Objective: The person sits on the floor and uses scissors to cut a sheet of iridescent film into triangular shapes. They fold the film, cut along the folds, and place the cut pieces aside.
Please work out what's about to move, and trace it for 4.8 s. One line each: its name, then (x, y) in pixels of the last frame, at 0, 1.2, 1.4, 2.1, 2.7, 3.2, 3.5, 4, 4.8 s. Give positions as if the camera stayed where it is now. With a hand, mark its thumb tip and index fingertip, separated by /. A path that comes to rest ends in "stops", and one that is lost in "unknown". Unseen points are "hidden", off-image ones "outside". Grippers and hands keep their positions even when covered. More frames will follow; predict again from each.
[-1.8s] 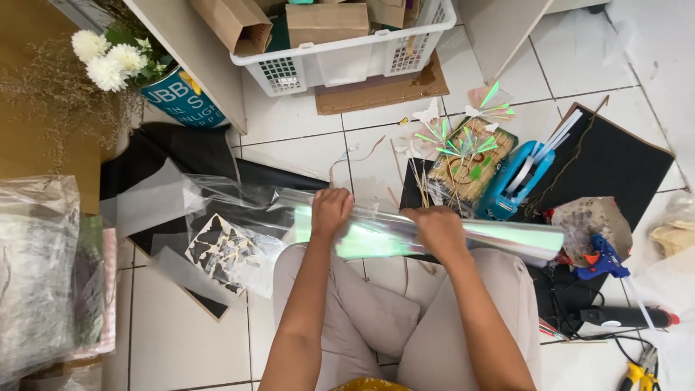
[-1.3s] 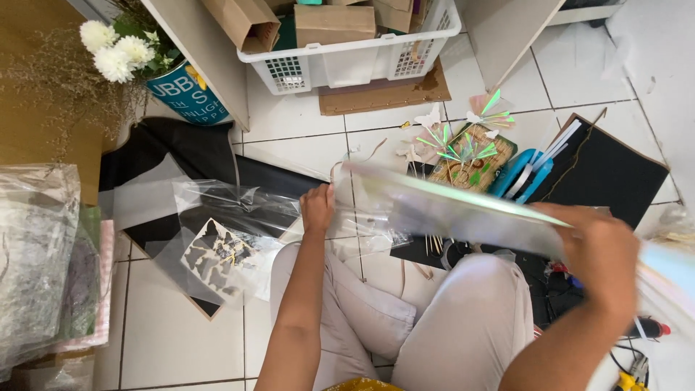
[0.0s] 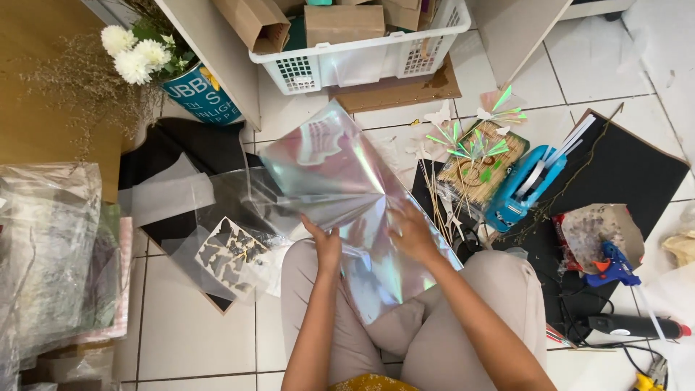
stack of iridescent film sheets: (353, 206) (365, 191) (366, 192) (368, 199) (369, 198) (360, 201) (349, 203) (354, 196) (352, 195)
single translucent iridescent film sheet: hidden hidden hidden hidden hidden hidden (389, 184) (411, 157) (430, 165)
left hand: (336, 228)/(299, 215) (376, 238)/(348, 205) (376, 232)/(341, 205) (364, 230)/(335, 202) (368, 228)/(339, 201) (362, 226)/(347, 209) (357, 222)/(362, 235) (373, 221)/(377, 232) (417, 206)/(409, 194)
right hand: (387, 231)/(387, 210) (385, 239)/(377, 233) (386, 238)/(381, 232) (376, 248)/(372, 241) (377, 246)/(379, 242) (392, 224)/(394, 226) (439, 211)/(429, 205) (455, 210)/(478, 184) (425, 232)/(421, 220)

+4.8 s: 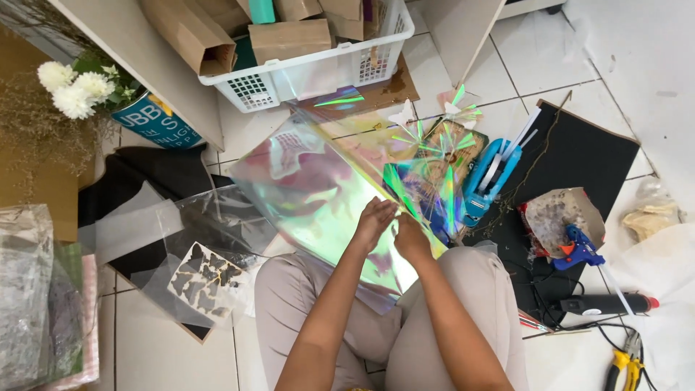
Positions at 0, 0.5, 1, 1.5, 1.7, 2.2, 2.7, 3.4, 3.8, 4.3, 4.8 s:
stack of iridescent film sheets: (324, 206) (321, 201) (321, 201) (308, 208) (309, 213) (271, 215) (250, 224) (281, 223) (220, 228) (211, 227) (207, 229)
single translucent iridescent film sheet: (396, 168) (397, 167) (398, 166) (387, 175) (380, 179) (361, 197) (337, 199) (340, 194) (330, 201) (333, 198) (334, 195)
left hand: (388, 211)/(380, 199) (384, 225)/(401, 209) (400, 218)/(404, 215) (388, 222)/(392, 214) (383, 228)/(381, 221) (314, 246)/(314, 243) (261, 240)/(255, 236) (345, 252)/(327, 243) (305, 225)/(301, 202) (257, 242)/(256, 241) (330, 230)/(320, 216)
right hand: (399, 235)/(395, 224) (412, 222)/(412, 205) (413, 221)/(412, 204) (407, 204)/(407, 200) (403, 205)/(403, 205) (408, 211)/(408, 201) (382, 223)/(398, 203) (351, 236)/(342, 232) (344, 224)/(331, 238) (344, 240)/(339, 249) (412, 211)/(420, 201)

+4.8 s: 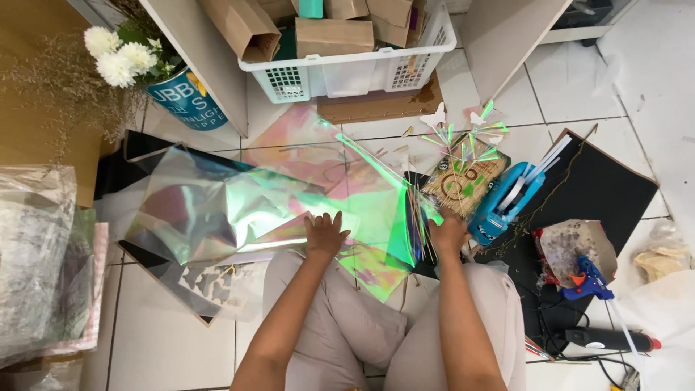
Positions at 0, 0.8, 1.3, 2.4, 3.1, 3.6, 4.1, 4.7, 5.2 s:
single translucent iridescent film sheet: (353, 195) (407, 202) (423, 211) (373, 225) (357, 225) (347, 235) (352, 236) stops
left hand: (348, 230)/(338, 215) (381, 236)/(367, 221) (412, 251)/(412, 254) (306, 269)/(310, 246) (339, 267)/(343, 231) (310, 260)/(302, 232) (300, 259)/(297, 227) (305, 252)/(308, 227) (298, 245)/(301, 212)
right hand: (430, 222)/(439, 212) (505, 224)/(505, 221) (508, 265)/(527, 242) (458, 246)/(455, 238) (401, 255)/(405, 247) (408, 245)/(396, 231) (408, 254)/(405, 227) (396, 219)/(392, 208) (471, 222)/(471, 224)

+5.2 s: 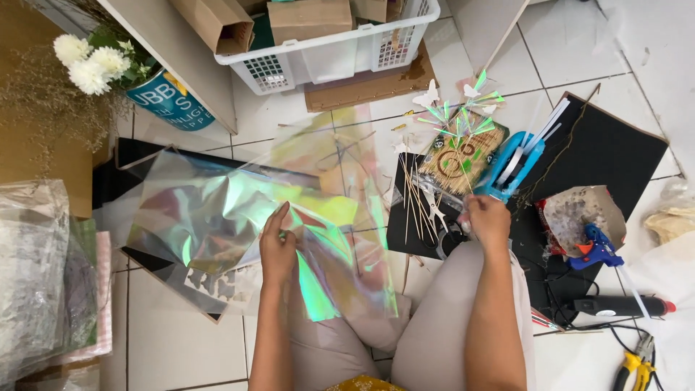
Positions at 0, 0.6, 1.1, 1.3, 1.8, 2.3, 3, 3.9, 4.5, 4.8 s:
stack of iridescent film sheets: (228, 212) (228, 212) (228, 212) (228, 212) (214, 216) (207, 234) stops
single translucent iridescent film sheet: (337, 217) (343, 218) (345, 204) (345, 200) (346, 197) (338, 192) (347, 188) stops
black-handled scissors: (443, 226) (443, 226) (443, 226) (443, 226) (443, 226) (443, 226) (447, 225) (430, 202) (402, 198) (408, 188)
left hand: (288, 236)/(287, 203) (304, 238)/(302, 205) (302, 236)/(295, 202) (308, 216)/(288, 189) (258, 237)/(260, 233) (321, 217)/(319, 206) (382, 251)/(379, 216) (400, 276)/(409, 244) (394, 263)/(395, 241) (389, 242)/(374, 225)
right hand: (464, 198)/(464, 199) (393, 232)/(389, 222) (409, 216)/(398, 198) (396, 222)/(393, 199) (395, 220)/(393, 202) (401, 219)/(393, 193) (444, 226)/(454, 208) (441, 212)/(437, 202) (431, 199)/(423, 191) (441, 198)/(435, 188)

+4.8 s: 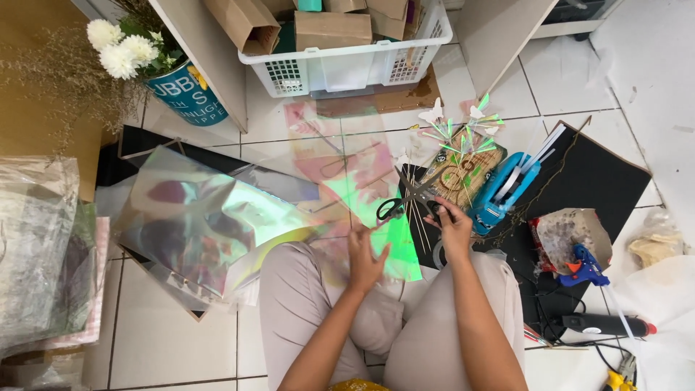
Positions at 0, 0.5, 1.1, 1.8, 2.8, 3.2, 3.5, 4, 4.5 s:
single translucent iridescent film sheet: (353, 190) (353, 190) (353, 190) (354, 194) (339, 195) (343, 187) (337, 190) (344, 182) (339, 178)
black-handled scissors: (413, 195) (382, 215) (378, 218) (410, 212) (358, 242) (395, 213) (366, 240) (395, 212) (403, 209)
left hand: (390, 246)/(377, 229) (372, 232)/(376, 230) (380, 240)/(375, 233) (398, 296)/(401, 248) (405, 286)/(400, 262) (398, 271)/(405, 244) (400, 273)/(405, 256) (390, 260)/(402, 235) (369, 248)/(378, 227)
right hand: (443, 208)/(437, 197) (405, 220)/(403, 211) (380, 238)/(386, 233) (406, 227)/(412, 224) (381, 245)/(374, 231) (402, 222)/(408, 204) (390, 242)/(382, 229) (405, 225)/(409, 207) (409, 232)/(414, 225)

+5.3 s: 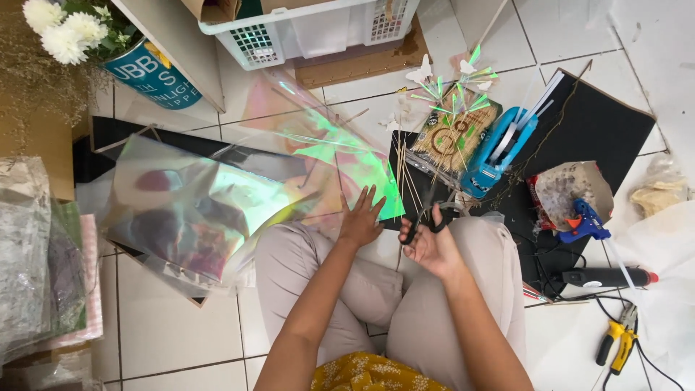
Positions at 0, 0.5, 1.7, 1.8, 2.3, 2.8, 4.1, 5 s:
black-handled scissors: (426, 211) (371, 189) (385, 145) (370, 158) (401, 130) (409, 219) (392, 241) (395, 227)
left hand: (383, 224)/(384, 198) (375, 219)/(371, 202) (376, 224)/(376, 197) (376, 225)/(376, 198) (377, 226)/(377, 199) (381, 220)/(375, 188) (375, 202)/(378, 187) (368, 205)/(361, 184)
right hand: (434, 203)/(404, 222) (366, 190)/(369, 210) (387, 138)/(384, 166) (370, 151)/(372, 178) (405, 126)/(390, 151) (414, 215)/(392, 235) (399, 239)/(372, 265) (400, 225)/(381, 247)

